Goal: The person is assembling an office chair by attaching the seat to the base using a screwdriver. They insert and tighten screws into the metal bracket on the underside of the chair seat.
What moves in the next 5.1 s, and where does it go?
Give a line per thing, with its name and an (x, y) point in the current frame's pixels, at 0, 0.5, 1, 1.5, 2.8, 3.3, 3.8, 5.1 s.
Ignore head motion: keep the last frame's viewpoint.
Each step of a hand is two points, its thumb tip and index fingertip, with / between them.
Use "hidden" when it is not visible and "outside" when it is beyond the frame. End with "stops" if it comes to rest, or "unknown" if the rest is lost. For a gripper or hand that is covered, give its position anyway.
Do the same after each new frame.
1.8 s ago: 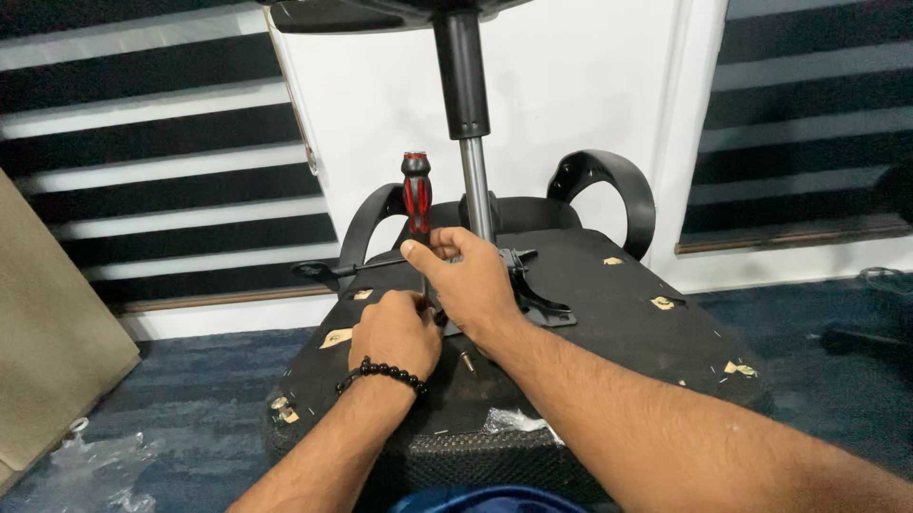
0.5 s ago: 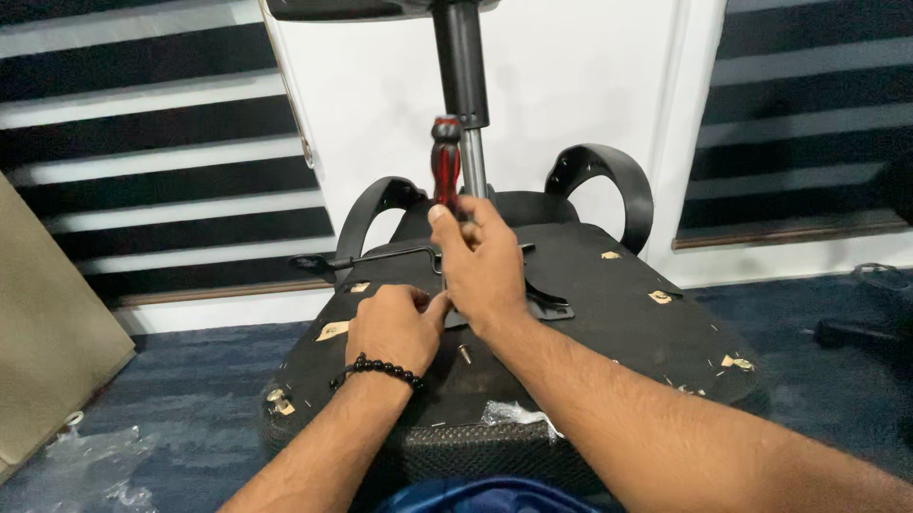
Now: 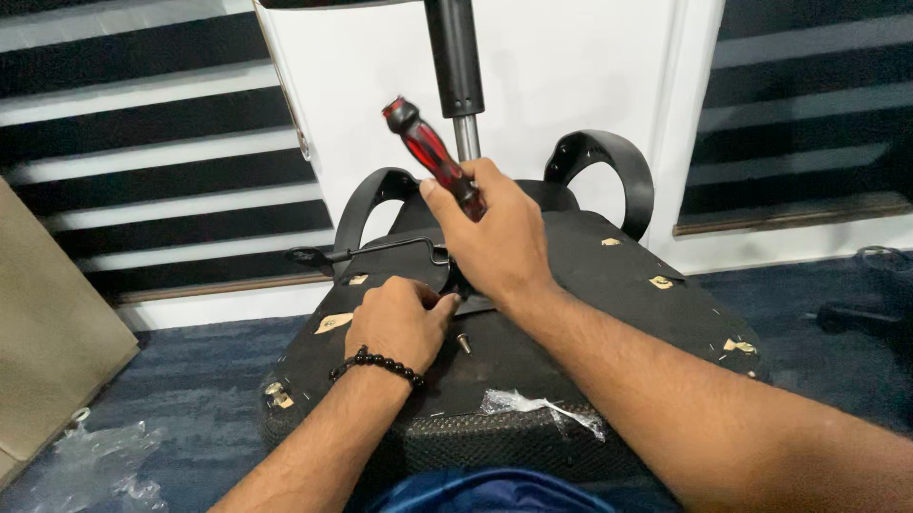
red and black screwdriver: (451, 177) (535, 186) (579, 162) (606, 174) (565, 200) (528, 273) (526, 273) (592, 208)
left hand: (456, 299)/(441, 304) (538, 327)/(543, 309) (545, 325)/(545, 313) (604, 336)/(596, 305) (533, 313)/(535, 294) (521, 309)/(523, 296) (520, 311)/(524, 299) (545, 293)/(558, 273)
right hand: (428, 183)/(453, 186) (517, 202)/(525, 186) (567, 174)/(553, 185) (582, 180)/(599, 164) (554, 219)/(572, 202) (534, 289)/(540, 284) (549, 288)/(547, 284) (568, 198)/(589, 220)

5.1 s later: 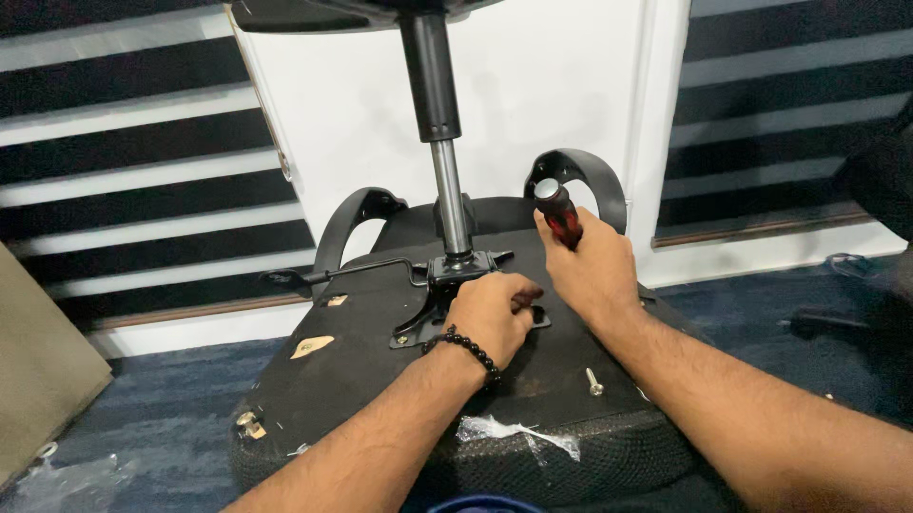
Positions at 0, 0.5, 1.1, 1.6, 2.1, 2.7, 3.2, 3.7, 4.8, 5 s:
red and black screwdriver: (564, 224) (562, 225) (558, 225) (566, 200) (600, 182) (544, 189) (521, 202) (494, 211) (524, 203) (518, 204)
left hand: (523, 307)/(534, 286) (539, 311)/(540, 301) (545, 318)/(547, 305) (545, 314)/(543, 306) (546, 316)/(536, 303) (545, 307)/(533, 304) (541, 306)/(534, 300) (545, 314)/(527, 312) stops
right hand: (540, 215)/(562, 235) (536, 219)/(555, 236) (533, 220)/(552, 242) (533, 204)/(549, 211) (588, 171)/(570, 171) (545, 204)/(522, 213) (528, 243)/(513, 250) (509, 256)/(508, 273) (524, 252)/(520, 265) (520, 253)/(525, 273)

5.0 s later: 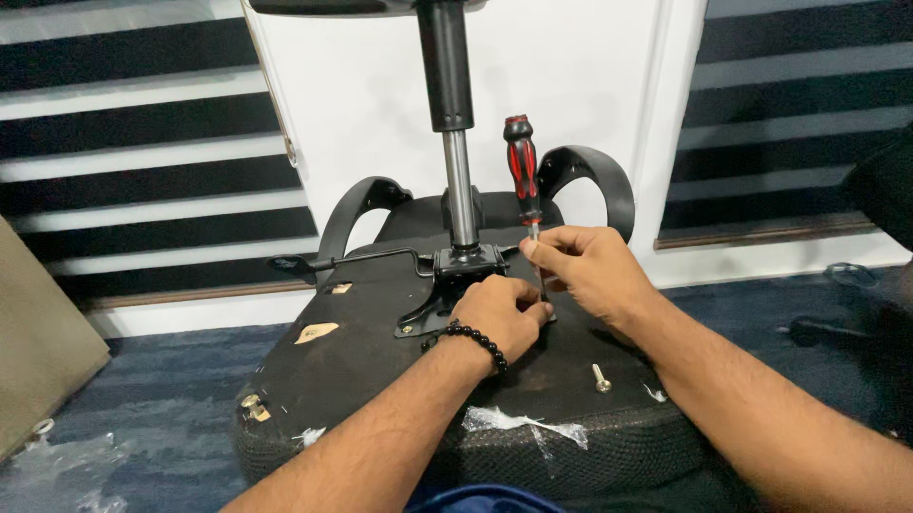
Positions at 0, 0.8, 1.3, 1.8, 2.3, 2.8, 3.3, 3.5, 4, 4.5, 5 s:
red and black screwdriver: (528, 197) (504, 204) (530, 198) (539, 196) (538, 195) (537, 194) (536, 196) (534, 195) (525, 198) (518, 198) (531, 198)

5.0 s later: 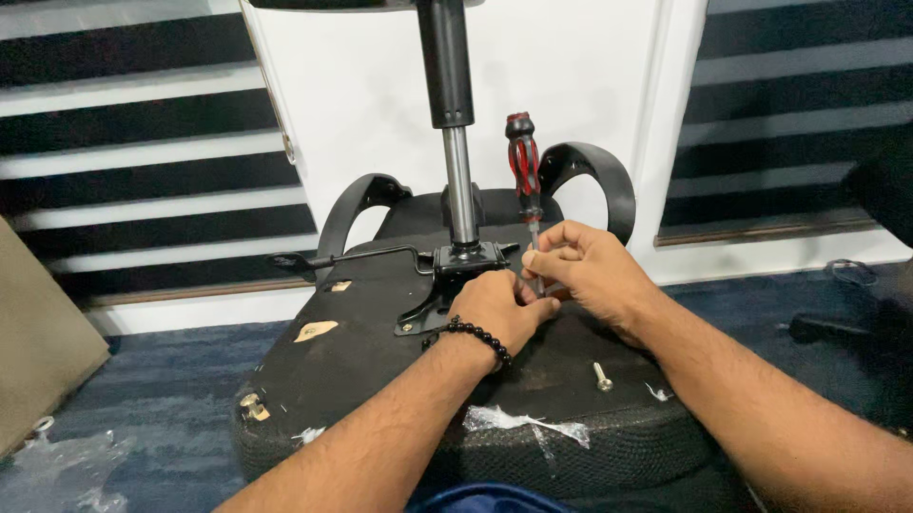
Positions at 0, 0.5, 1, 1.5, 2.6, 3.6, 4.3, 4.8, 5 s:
red and black screwdriver: (529, 195) (540, 193) (538, 192) (555, 190) (539, 194) (540, 193) (521, 197) (531, 196) (541, 194)
left hand: (554, 309)/(527, 311) (550, 305)/(537, 304) (547, 307)/(534, 304) (549, 303)/(539, 302) (555, 306)/(536, 307) (553, 312)/(530, 310) (557, 306)/(537, 306) (545, 307)/(542, 300) (541, 307)/(540, 298)

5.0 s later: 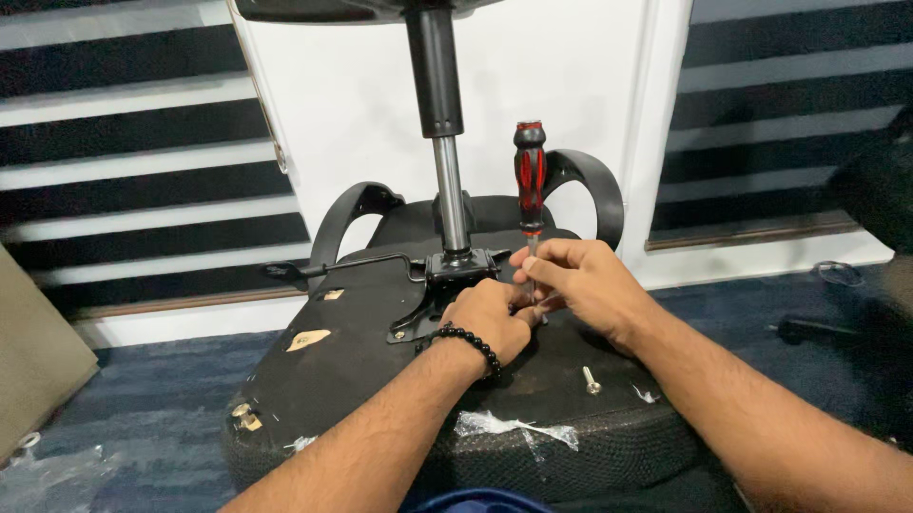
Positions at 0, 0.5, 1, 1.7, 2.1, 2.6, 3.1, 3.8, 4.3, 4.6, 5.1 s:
red and black screwdriver: (531, 204) (523, 203) (526, 203) (528, 205) (534, 203) (528, 207) (513, 210) (516, 207) (527, 206) (521, 207) (539, 208)
left hand: (533, 315)/(532, 306) (542, 312)/(527, 311) (545, 318)/(522, 312) (534, 316)/(528, 310) (542, 314)/(525, 311) (536, 314)/(525, 309) (537, 319)/(526, 315) (542, 320)/(522, 323) (536, 318)/(522, 312) (543, 319)/(524, 318) (529, 321)/(531, 311)

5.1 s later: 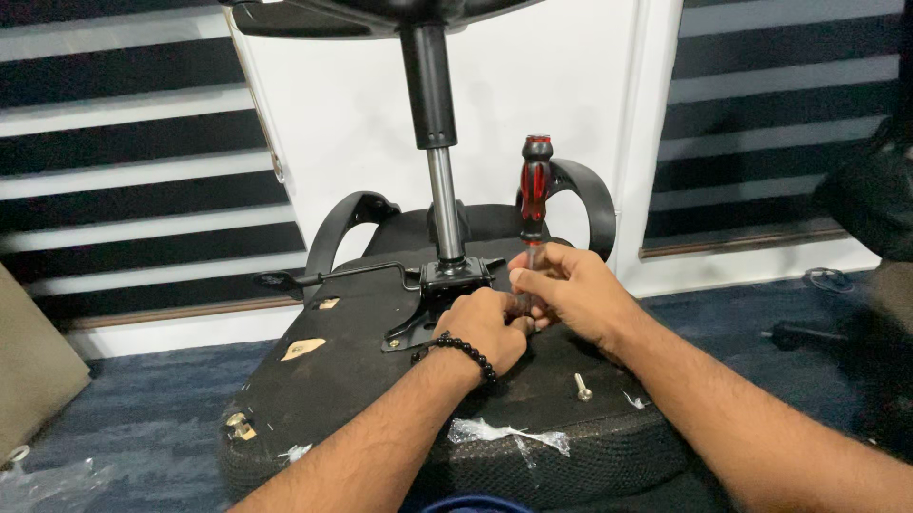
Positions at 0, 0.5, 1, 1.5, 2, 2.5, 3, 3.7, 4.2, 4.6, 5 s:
red and black screwdriver: (532, 215) (523, 214) (508, 217) (509, 218) (508, 217) (496, 222) (501, 222) (495, 221) (497, 220) (514, 222) (504, 218)
left hand: (524, 326)/(525, 317) (530, 324)/(518, 323) (522, 325)/(519, 320) (535, 315)/(523, 318) (529, 320)/(526, 318) (527, 312)/(519, 315) (525, 313)/(520, 316) (528, 310)/(522, 310) stops
right hand: (518, 274)/(516, 274) (516, 275)/(519, 281) (521, 274)/(509, 271) (517, 276)/(517, 284) (513, 279)/(508, 272) (507, 281)/(503, 283) (508, 282)/(504, 279) (512, 279)/(513, 281) (549, 253)/(535, 268) (687, 127)/(633, 162) (804, 47)/(724, 73)

